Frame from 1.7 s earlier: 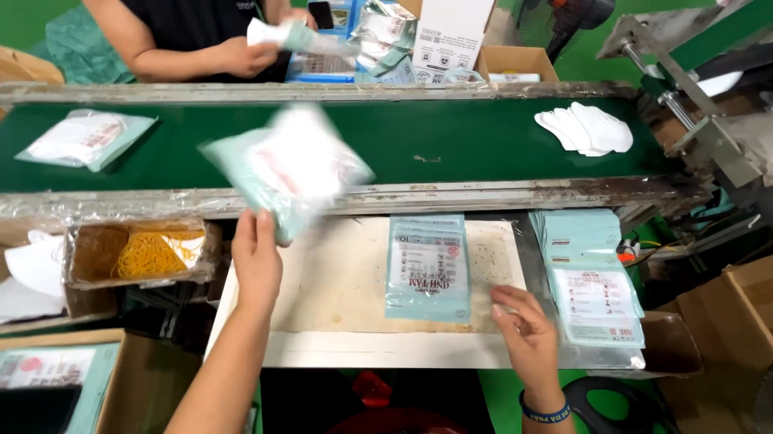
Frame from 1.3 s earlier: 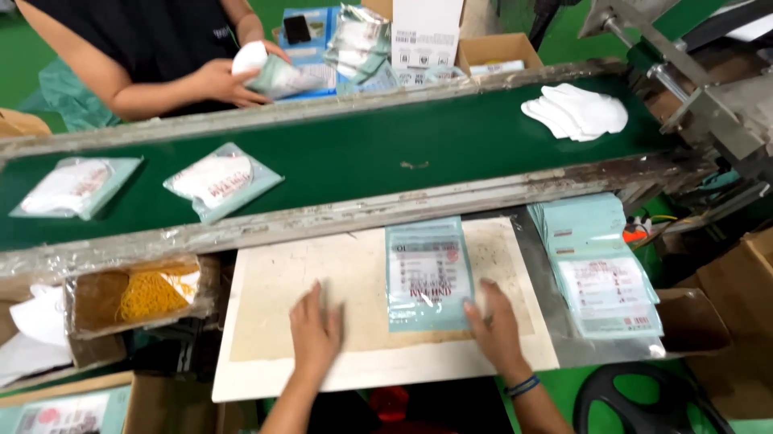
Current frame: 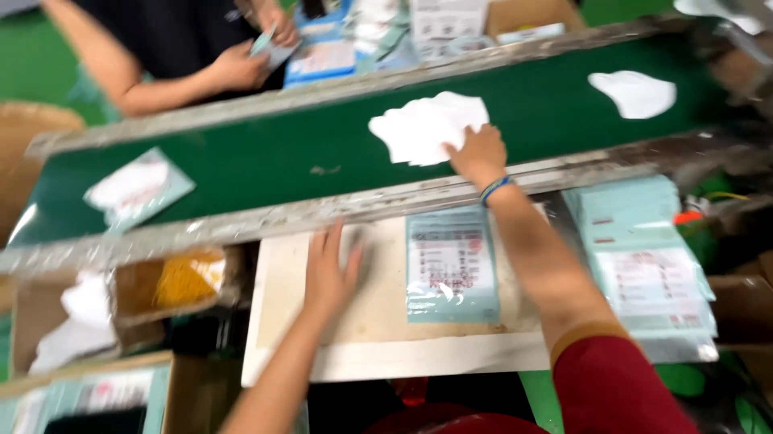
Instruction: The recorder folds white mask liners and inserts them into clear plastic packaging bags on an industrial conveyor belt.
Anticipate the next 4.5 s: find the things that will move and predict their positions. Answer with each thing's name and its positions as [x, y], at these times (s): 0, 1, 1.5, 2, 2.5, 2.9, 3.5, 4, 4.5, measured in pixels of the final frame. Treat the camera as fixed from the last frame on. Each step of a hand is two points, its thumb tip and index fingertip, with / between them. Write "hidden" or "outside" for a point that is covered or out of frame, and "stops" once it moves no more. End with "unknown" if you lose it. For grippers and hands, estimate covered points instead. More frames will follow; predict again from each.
stack of white masks: [428, 128] [389, 222] [338, 333] [359, 354] [372, 356] [387, 372] [386, 356] [438, 399] [451, 401]
teal and clear plastic bag: [451, 268] [451, 268] [451, 268] [451, 268] [451, 268] [451, 268] [451, 268] [444, 273] [450, 283]
left hand: [360, 250]/[339, 221] [394, 242]/[375, 190] [366, 358]/[311, 293] [376, 359]/[353, 314] [396, 371]/[364, 315] [393, 366]/[376, 330] [390, 397]/[379, 349] [431, 393]/[439, 338] [442, 396]/[449, 362]
right hand: [448, 144]/[471, 129] [426, 226]/[419, 198] [373, 349]/[363, 311] [393, 370]/[375, 301] [390, 365]/[376, 321] [401, 360]/[394, 328] [403, 385]/[394, 330] [455, 329]/[453, 321] [447, 311]/[431, 301]

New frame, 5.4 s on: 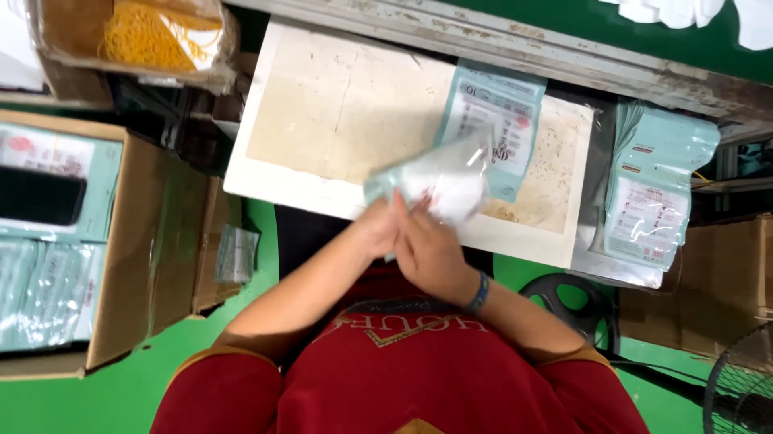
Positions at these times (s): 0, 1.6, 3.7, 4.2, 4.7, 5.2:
stack of white masks: [442, 193] [508, 275] outside stops
teal and clear plastic bag: [435, 181] [501, 264] outside stops
stack of white masks: hidden outside outside outside outside [649, 3]
left hand: [422, 195]/[435, 192] [441, 236]/[422, 236] unknown
right hand: [407, 234]/[401, 191] [502, 233]/[494, 232] [501, 197]/[515, 188] [499, 208]/[521, 194] [508, 209]/[532, 192] [659, 28]/[696, 22]

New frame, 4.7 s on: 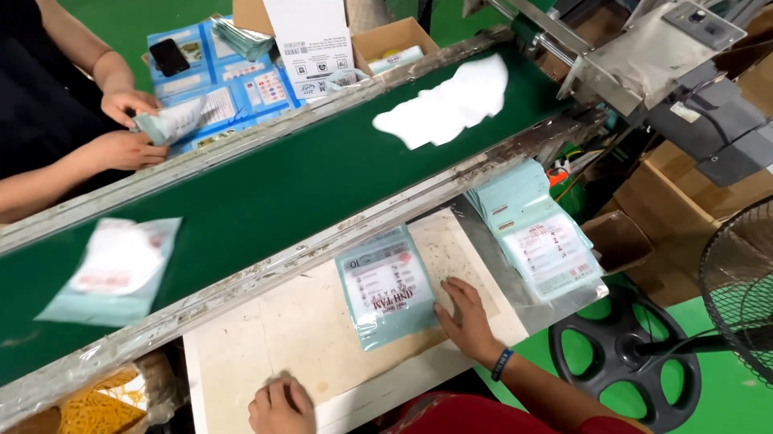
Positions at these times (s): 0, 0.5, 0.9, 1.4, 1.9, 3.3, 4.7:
stack of white masks: [442, 105] [411, 128] [337, 191] [343, 194] [318, 375] [343, 373] [439, 413]
teal and clear plastic bag: [386, 288] [386, 288] [386, 288] [386, 288] [386, 288] [386, 288] [401, 303]
left hand: [295, 385]/[288, 382] [299, 375]/[292, 365] [318, 208]/[291, 226] [355, 200]/[312, 184] [335, 382]/[261, 329] [351, 369]/[334, 348] [443, 417]/[440, 393]
right hand: [439, 307]/[444, 282] [436, 125]/[454, 106] [364, 185]/[374, 173] [371, 188]/[379, 165] [366, 357]/[326, 306] [360, 354]/[350, 341] [415, 324]/[404, 324]

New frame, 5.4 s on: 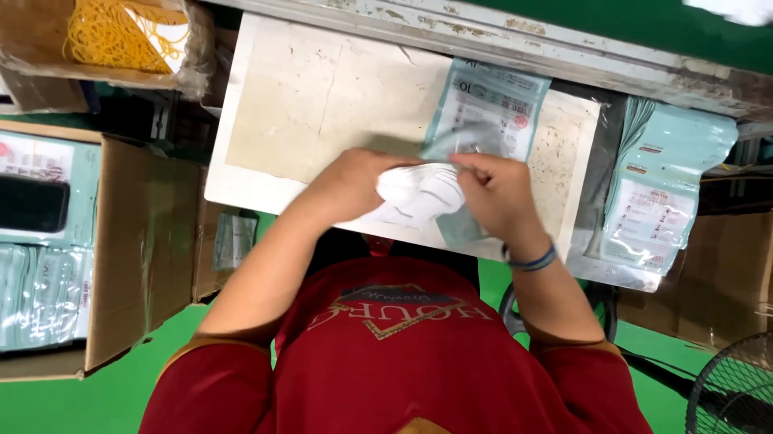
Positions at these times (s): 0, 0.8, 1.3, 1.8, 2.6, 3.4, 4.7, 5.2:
stack of white masks: [418, 194] [443, 248] [441, 235] [363, 74] outside stops
teal and clear plastic bag: [469, 169] [445, 238] [445, 225] [342, 68] outside stops
stack of white masks: [731, 10] [731, 10] [731, 10] [731, 10] outside [376, 160] [399, 201] [455, 253]
teal and clear plastic bag: [493, 111] [493, 111] [493, 111] [493, 111] [493, 111] [493, 111] [490, 126] [492, 128]
left hand: [403, 189]/[421, 163] [432, 244]/[433, 238] [432, 213]/[426, 208] [302, 85]/[312, 91] outside [373, 174]/[356, 117] [368, 207]/[381, 176] [441, 255]/[442, 226]
right hand: [462, 175]/[453, 158] [434, 226]/[433, 206] [453, 210]/[458, 204] [580, 75]/[609, 43] outside [391, 178]/[392, 145] [478, 191]/[480, 183] [481, 179]/[483, 167]

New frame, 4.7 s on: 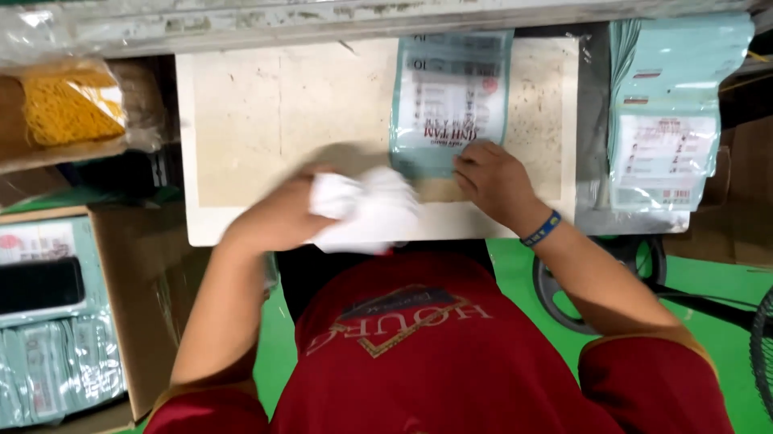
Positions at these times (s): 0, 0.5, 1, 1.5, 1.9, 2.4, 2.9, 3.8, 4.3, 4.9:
stack of white masks: [365, 211] [446, 242] [409, 192] [378, 157] [418, 146] [452, 240] [442, 239] [338, 27] outside outside
teal and clear plastic bag: [449, 106] [456, 105] [449, 142] [461, 121] [410, 145] [452, 226] [447, 229] [308, 7] outside outside
left hand: [344, 217]/[352, 181] [434, 245]/[432, 213] [389, 199]/[398, 177] [390, 164]/[389, 145] [394, 186]/[401, 162] [404, 232]/[405, 208] [413, 222]/[405, 207] [239, 31]/[239, 32] outside outside
right hand: [458, 172]/[458, 164] [459, 159]/[457, 146] [444, 167]/[428, 159] [403, 171]/[406, 122] [393, 213]/[386, 166] [442, 205]/[434, 190] [447, 214]/[439, 198] outside outside outside

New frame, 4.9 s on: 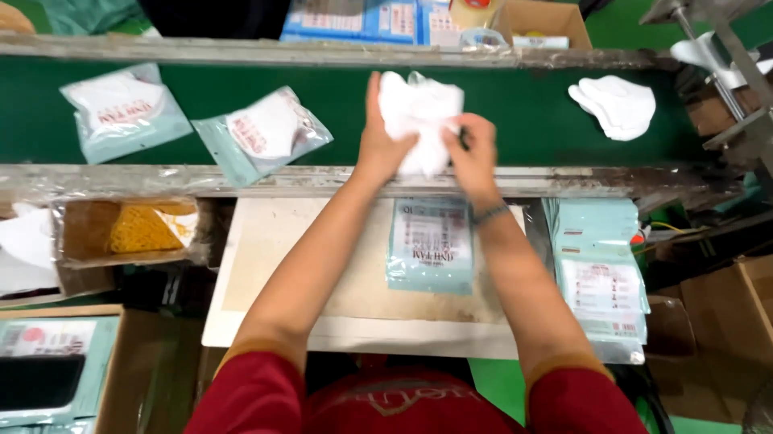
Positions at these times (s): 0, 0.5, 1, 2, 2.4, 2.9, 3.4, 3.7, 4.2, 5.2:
stack of white masks: [419, 118] [345, 266] [357, 289] [378, 362] [410, 347] [416, 343] [372, 292] [365, 298] [403, 346] [401, 352]
teal and clear plastic bag: [430, 246] [430, 246] [430, 246] [430, 246] [421, 236] [428, 239] [437, 256] [403, 259] [404, 336] [403, 342]
left hand: [416, 139]/[372, 74] [340, 287]/[316, 208] [367, 312]/[346, 263] [351, 373]/[358, 337] [405, 344]/[414, 293] [416, 347]/[414, 319] [379, 296]/[382, 279] [375, 296]/[379, 280] [409, 353]/[404, 347] [394, 333]/[383, 333]
right hand: [442, 133]/[446, 127] [375, 288]/[368, 249] [363, 302]/[361, 266] [418, 283]/[413, 263] [426, 281]/[425, 275] [417, 263]/[406, 258] [409, 280]/[399, 260] [384, 305]/[373, 271] [402, 341]/[389, 311] [427, 329]/[419, 318]

